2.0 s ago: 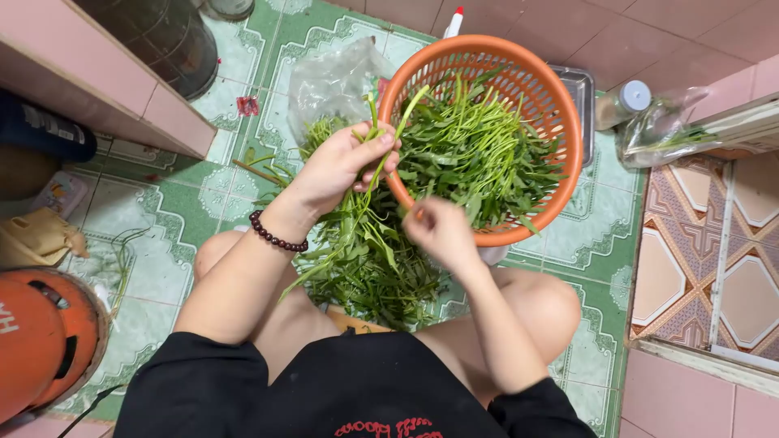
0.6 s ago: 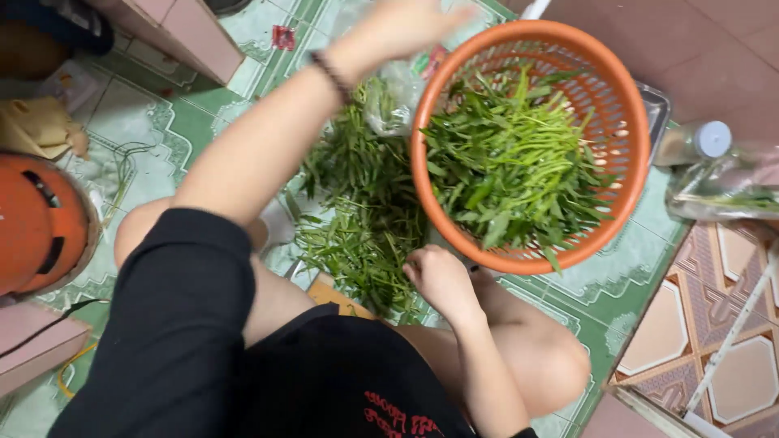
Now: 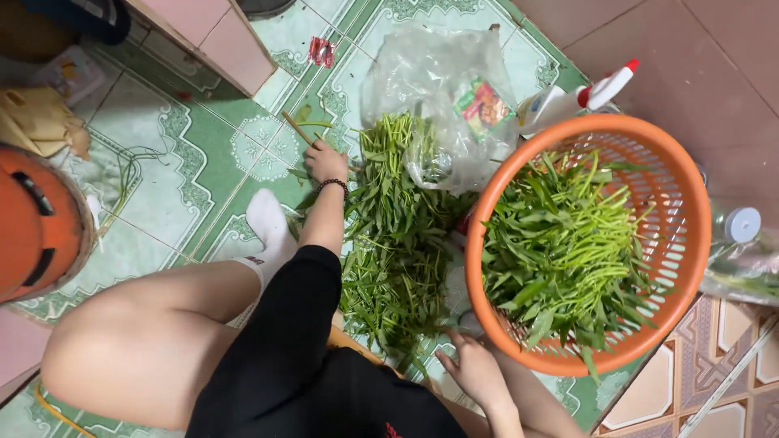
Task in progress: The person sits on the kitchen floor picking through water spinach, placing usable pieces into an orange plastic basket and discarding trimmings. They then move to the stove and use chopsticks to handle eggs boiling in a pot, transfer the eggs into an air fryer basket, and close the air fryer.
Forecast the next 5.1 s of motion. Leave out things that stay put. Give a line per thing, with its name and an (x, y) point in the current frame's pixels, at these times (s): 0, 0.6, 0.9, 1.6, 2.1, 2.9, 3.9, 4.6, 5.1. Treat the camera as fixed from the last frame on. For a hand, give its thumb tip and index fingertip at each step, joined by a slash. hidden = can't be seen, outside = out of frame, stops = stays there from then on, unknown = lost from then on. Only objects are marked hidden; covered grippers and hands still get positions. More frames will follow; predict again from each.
water spinach sprigs: (310, 170) (296, 171) (281, 177) outside outside outside outside outside outside
left hand: (347, 151)/(318, 146) (298, 134)/(294, 117) (301, 129)/(301, 134) (519, 377)/(528, 376) (522, 379)/(532, 371) (498, 371)/(514, 351) (498, 368)/(504, 348) (513, 397)/(503, 377) (516, 426)/(509, 404)
right hand: (439, 356)/(445, 329) (424, 352)/(433, 321) (424, 358)/(433, 324) (557, 352)/(527, 324) (586, 351)/(565, 342) (513, 357)/(514, 355) outside/(477, 428) (601, 377)/(571, 343) (523, 372)/(505, 377)

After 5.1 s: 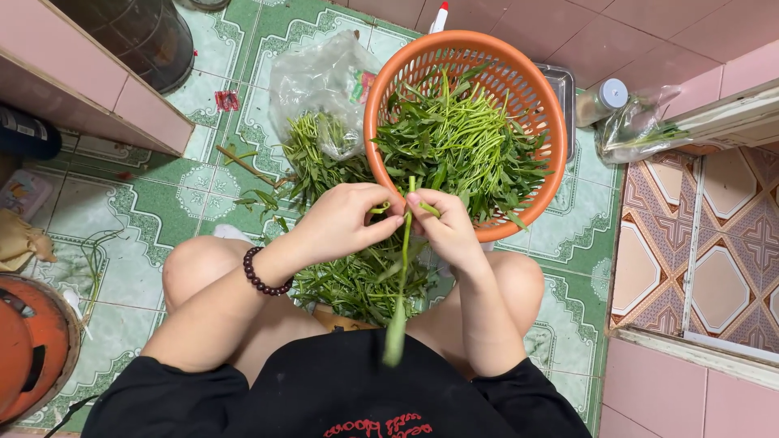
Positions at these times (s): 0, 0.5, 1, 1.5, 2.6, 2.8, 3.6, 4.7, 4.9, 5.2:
water spinach sprigs: (403, 249) (391, 234) (392, 252) (386, 260) (376, 248) (382, 249) (400, 237) (384, 217) (361, 200) (368, 209)
left hand: (400, 223)/(393, 213) (387, 206)/(386, 189) (387, 224)/(386, 209) (328, 170)/(319, 170) (376, 201)/(376, 208) (401, 234)/(391, 228) (372, 207)/(354, 201) (380, 176)/(372, 176) (355, 157)/(340, 157) (368, 177)/(355, 172)
right hand: (410, 200)/(406, 217) (414, 197)/(421, 224) (398, 191)/(399, 213) (411, 197)/(413, 221) (412, 185)/(368, 185) (415, 186)/(371, 175) (395, 227)/(393, 232) (387, 229)/(386, 220) (385, 267)/(391, 226) (378, 228)/(383, 208)

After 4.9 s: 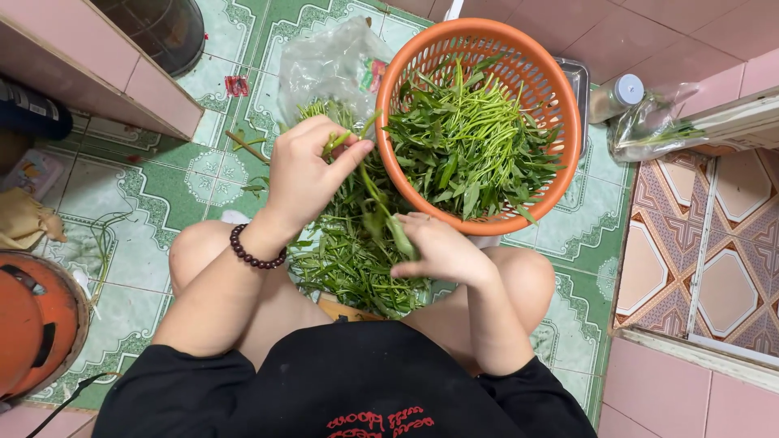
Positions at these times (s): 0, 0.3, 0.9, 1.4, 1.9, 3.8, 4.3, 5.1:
water spinach sprigs: (371, 189) (377, 199) (392, 186) (325, 168) (474, 153) hidden hidden hidden
left hand: (367, 145)/(351, 145) (379, 166)/(366, 161) (391, 192)/(393, 176) (353, 100)/(361, 117) (528, 163)/(512, 104) (320, 246)/(313, 246) unknown
right hand: (392, 257)/(399, 217) (387, 217)/(392, 198) (408, 192)/(416, 193) (423, 252)/(436, 270) (397, 271)/(408, 249) (344, 252)/(347, 236) (233, 252)/(220, 228) unknown

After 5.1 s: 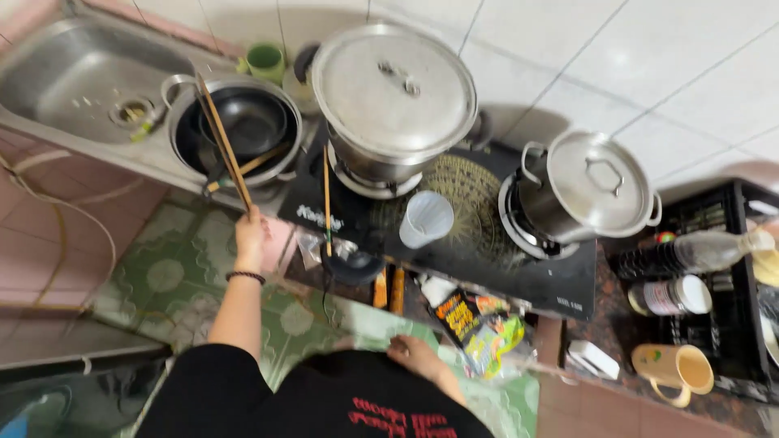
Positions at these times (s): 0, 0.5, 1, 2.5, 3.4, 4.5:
translucent plastic cup: (426, 219) (426, 219) (474, 232) (486, 239) stops
large metal pot lid: (394, 89) (394, 89) (394, 89) (394, 89) (402, 41) (396, 48)
long wooden chopstick: (222, 146) (188, 213) (229, 236) (368, 170) (341, 97) (332, 105)
long wooden chopstick: (228, 146) (195, 212) (241, 232) (374, 172) (346, 100) (338, 109)
left hand: (256, 205)/(264, 216) (213, 259)/(226, 269) (250, 308)/(262, 295) (303, 255)/(315, 263) (263, 207)/(280, 215) (264, 211)/(282, 217)
right hand: (389, 351)/(390, 341) (403, 255)/(462, 232) (451, 242)/(508, 223) (470, 256)/(516, 224) (449, 284)/(488, 274) (443, 283)/(466, 274)

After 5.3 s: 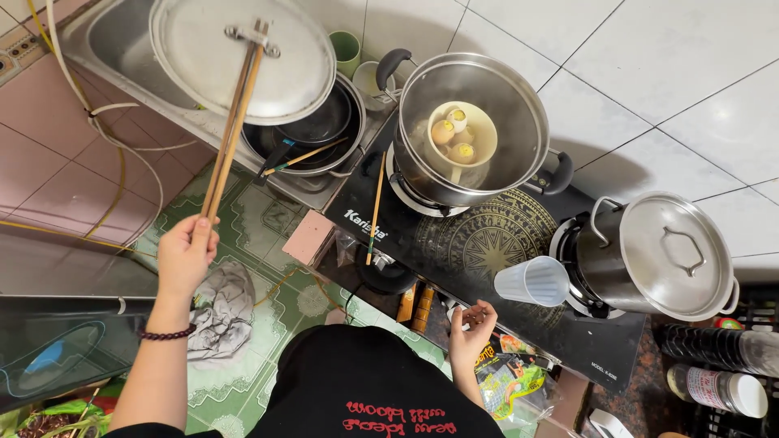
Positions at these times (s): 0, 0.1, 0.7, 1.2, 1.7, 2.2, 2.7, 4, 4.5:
large metal pot lid: (243, 51) (245, 70) (258, 102) (273, 116) (291, 121) (287, 95) (287, 93) (306, 133) (306, 133)
long wooden chopstick: (231, 128) (231, 141) (238, 160) (250, 164) (261, 165) (268, 155) (264, 173) (375, 260) (300, 245)
long wooden chopstick: (239, 129) (239, 142) (245, 160) (256, 164) (267, 166) (274, 157) (269, 175) (379, 265) (306, 251)
left hand: (206, 221)/(218, 223) (211, 229)/(222, 231) (224, 230)/(235, 232) (237, 216)/(247, 218) (246, 216)/(253, 219) (244, 225)/(250, 227) (236, 253)/(245, 252) (248, 324)/(264, 309) (303, 244)/(323, 241)
right hand: (456, 309)/(476, 301) (453, 309)/(469, 302) (392, 262)/(373, 267) (385, 259)/(379, 260) (382, 269)/(376, 265) (390, 290)/(389, 288) (384, 292)/(385, 288) (325, 272)/(305, 256) (340, 239)/(319, 221)

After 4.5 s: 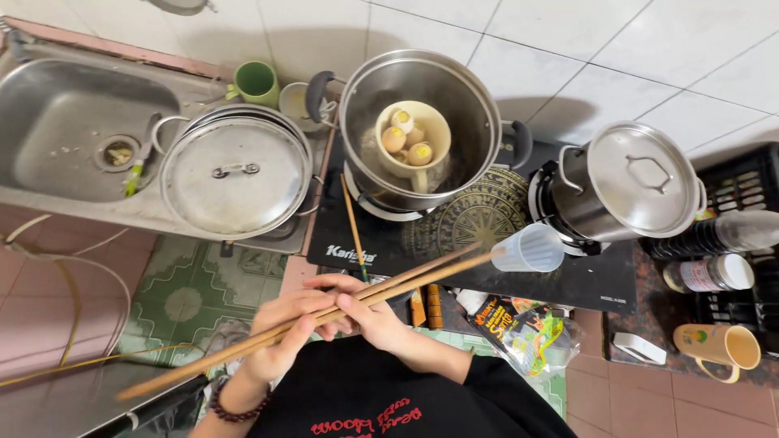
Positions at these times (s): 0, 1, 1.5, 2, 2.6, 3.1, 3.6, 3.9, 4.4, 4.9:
long wooden chopstick: (304, 320) (323, 249) (292, 105) (380, 44) (417, 44) (416, 50) (414, 50) (411, 52) (347, 65) (347, 70)
long wooden chopstick: (313, 324) (407, 279) (481, 294) (491, 297) (491, 291) (491, 288) (496, 290) (496, 289) (496, 291) (540, 287)
left hand: (307, 320)/(325, 304) (250, 254)/(270, 243) (280, 93)/(280, 100) (404, 48)/(384, 53) (430, 29)/(406, 38) (431, 35)/(406, 44) (427, 29)/(406, 38) (421, 11)/(411, 20) (308, 6)/(313, 31) (310, 14)/(311, 35)
right hand: (342, 298)/(312, 283) (500, 288)/(464, 279) (544, 294)/(514, 291) (543, 292)/(513, 291) (541, 285)/(512, 287) (541, 282)/(513, 283) (545, 284)/(516, 284) (544, 284)/(516, 284) (543, 286)/(516, 287) (583, 293)/(559, 286)

